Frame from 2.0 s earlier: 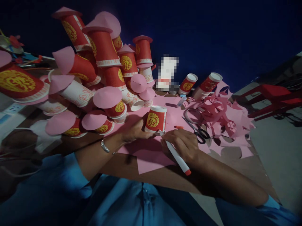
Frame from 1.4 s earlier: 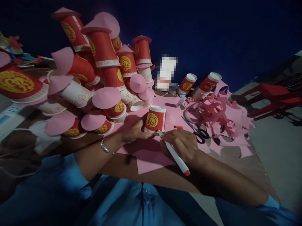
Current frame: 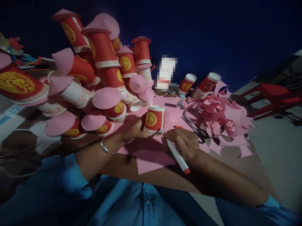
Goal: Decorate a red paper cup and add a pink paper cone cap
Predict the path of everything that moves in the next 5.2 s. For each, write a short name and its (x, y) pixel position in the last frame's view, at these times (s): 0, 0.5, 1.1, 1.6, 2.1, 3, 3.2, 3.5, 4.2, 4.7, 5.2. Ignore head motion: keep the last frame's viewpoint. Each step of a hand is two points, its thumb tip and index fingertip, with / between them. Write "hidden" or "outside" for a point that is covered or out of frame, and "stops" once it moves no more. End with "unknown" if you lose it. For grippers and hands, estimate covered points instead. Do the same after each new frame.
right hand: (164, 136)/(163, 138) (163, 138)/(161, 141) (162, 139)/(160, 142) (163, 138)/(160, 136) (159, 142)/(158, 139) (162, 139)/(160, 139) (162, 139)/(160, 138) (162, 139)/(160, 139) (163, 139)/(162, 140) stops

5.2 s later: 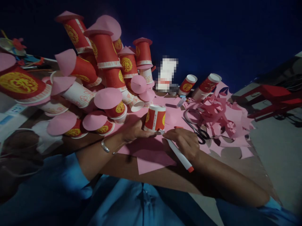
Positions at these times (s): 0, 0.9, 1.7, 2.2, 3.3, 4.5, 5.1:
left hand: (157, 135)/(159, 118) (158, 136)/(160, 120) (159, 135)/(160, 119) (160, 136)/(160, 121) (156, 136)/(159, 118) (156, 132)/(160, 112) (156, 135)/(161, 116)

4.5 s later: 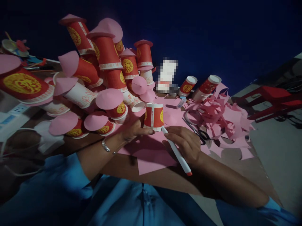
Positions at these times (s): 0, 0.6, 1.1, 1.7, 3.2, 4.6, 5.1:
left hand: (156, 133)/(160, 113) (157, 135)/(161, 117) (156, 137)/(162, 116) (156, 137)/(161, 115) (156, 137)/(161, 116) (158, 138)/(162, 120) (157, 138)/(162, 119)
right hand: (164, 140)/(164, 137) (162, 143)/(162, 139) stops

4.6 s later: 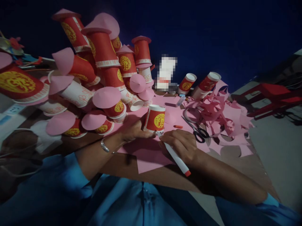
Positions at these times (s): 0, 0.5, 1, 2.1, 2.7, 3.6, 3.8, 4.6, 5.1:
white marker with red end: (176, 158) (177, 156) (177, 156) (178, 154) (178, 156) (178, 145) (174, 146) (178, 157) (178, 153)
left hand: (157, 136)/(161, 118) (156, 137)/(161, 117) (155, 137)/(161, 117) (155, 137)/(160, 118) (155, 136)/(160, 117) (153, 130)/(159, 112) (153, 128)/(157, 113) (155, 135)/(159, 114) (156, 135)/(159, 115)
right hand: (161, 140)/(160, 142) (162, 138)/(161, 139) (162, 138)/(161, 138) (164, 136)/(162, 138) (163, 137)/(162, 139) (165, 136)/(165, 130) (162, 136)/(161, 131) (163, 140)/(163, 142) (162, 138)/(162, 142)

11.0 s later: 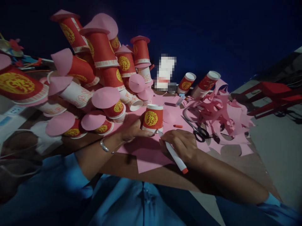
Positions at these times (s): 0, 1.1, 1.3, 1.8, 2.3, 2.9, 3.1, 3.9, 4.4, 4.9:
red paper cup with gold emblems: (153, 118) (153, 118) (153, 117) (153, 118) (153, 118) (153, 118) (153, 118) (152, 109) (151, 111) (153, 113)
white marker with red end: (175, 155) (176, 157) (176, 157) (176, 154) (175, 154) (175, 157) (176, 158) (172, 134) (168, 137) (179, 145)
right hand: (162, 138)/(161, 143) (162, 138)/(161, 142) (162, 139)/(161, 142) (162, 137)/(161, 140) (161, 137)/(161, 140) (161, 140)/(161, 144) (162, 140)/(161, 144) (165, 129)/(159, 125) (160, 134)/(155, 129) (163, 140)/(161, 131)

